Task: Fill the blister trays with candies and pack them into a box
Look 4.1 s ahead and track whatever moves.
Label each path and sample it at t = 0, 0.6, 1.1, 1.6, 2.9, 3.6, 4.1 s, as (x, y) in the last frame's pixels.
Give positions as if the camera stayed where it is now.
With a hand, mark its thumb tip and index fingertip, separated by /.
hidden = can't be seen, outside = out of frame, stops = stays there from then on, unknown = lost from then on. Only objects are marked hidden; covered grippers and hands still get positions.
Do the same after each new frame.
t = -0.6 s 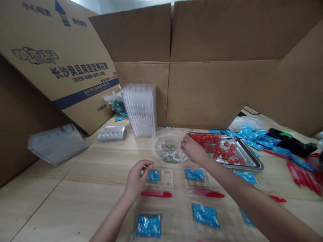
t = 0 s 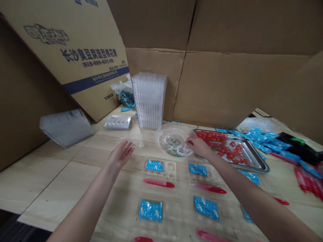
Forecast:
left hand: (129, 141)/(130, 141) (159, 147)/(158, 143) (174, 136)/(174, 137) (174, 137)/(174, 137) (167, 137)/(164, 135) (163, 135)/(162, 135) (167, 135)/(165, 135)
right hand: (186, 142)/(185, 144) (174, 139)/(177, 140) (181, 136)/(183, 136) (176, 137)/(177, 137) (175, 143)/(177, 144) (169, 136)/(169, 137) (170, 135)/(171, 138)

